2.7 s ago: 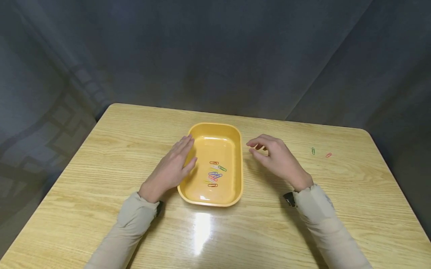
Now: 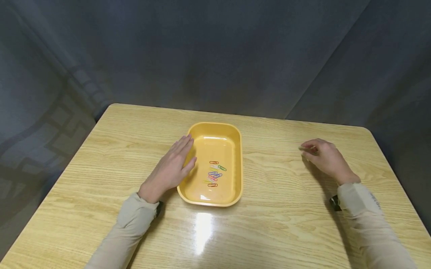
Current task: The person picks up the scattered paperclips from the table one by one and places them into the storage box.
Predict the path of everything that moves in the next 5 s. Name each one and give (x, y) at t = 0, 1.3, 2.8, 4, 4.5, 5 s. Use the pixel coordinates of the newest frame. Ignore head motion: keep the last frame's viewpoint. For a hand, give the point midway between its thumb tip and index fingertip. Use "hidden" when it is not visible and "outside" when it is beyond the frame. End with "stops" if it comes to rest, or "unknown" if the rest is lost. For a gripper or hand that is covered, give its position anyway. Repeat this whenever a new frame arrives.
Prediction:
green paperclip: hidden (311, 150) (311, 154) (310, 154) (305, 154) (295, 154)
right hand: (307, 151) (317, 150) (317, 156) (316, 156) (310, 156) (301, 155)

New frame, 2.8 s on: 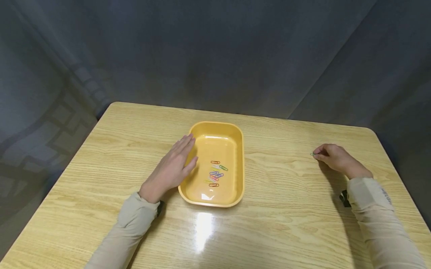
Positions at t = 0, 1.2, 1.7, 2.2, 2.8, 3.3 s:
green paperclip: (314, 155) (313, 155) (308, 155) (298, 155) (282, 155) (270, 157)
right hand: (320, 156) (318, 157) (312, 157) (304, 156) (286, 157) (275, 160)

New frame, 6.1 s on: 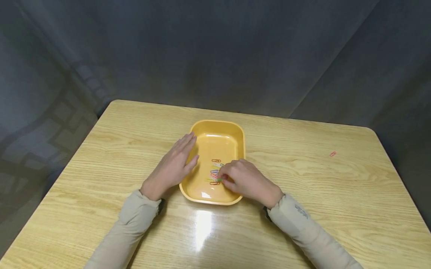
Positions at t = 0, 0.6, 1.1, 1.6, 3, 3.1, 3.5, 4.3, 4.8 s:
right hand: (222, 182) (223, 181) (221, 178) (237, 167) (284, 159) (288, 158) (295, 156) (305, 153) (315, 155)

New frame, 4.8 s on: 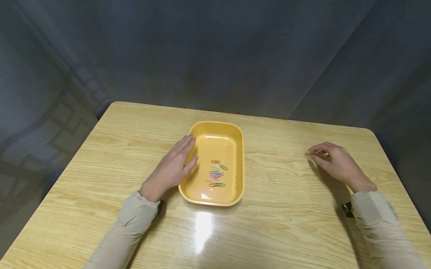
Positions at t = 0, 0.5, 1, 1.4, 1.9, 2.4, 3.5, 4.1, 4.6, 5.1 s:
pink paperclip: hidden hidden hidden hidden (330, 157) (331, 158) (319, 154) (301, 155) (284, 157) (261, 161)
right hand: (314, 156) (323, 157) (333, 158) (336, 159) (336, 158) (337, 159) (322, 156) (302, 157) (286, 160) (264, 164)

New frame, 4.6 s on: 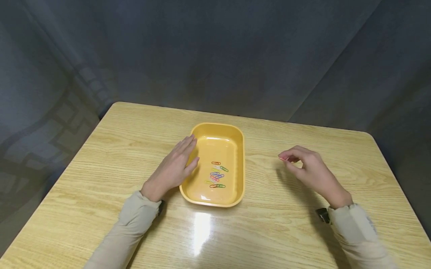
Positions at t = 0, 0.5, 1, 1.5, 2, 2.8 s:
pink paperclip: (284, 158) (262, 162) (241, 165) (225, 170) (217, 177) (215, 179)
right hand: (286, 162) (265, 166) (244, 167) (227, 172) (221, 178) (218, 180)

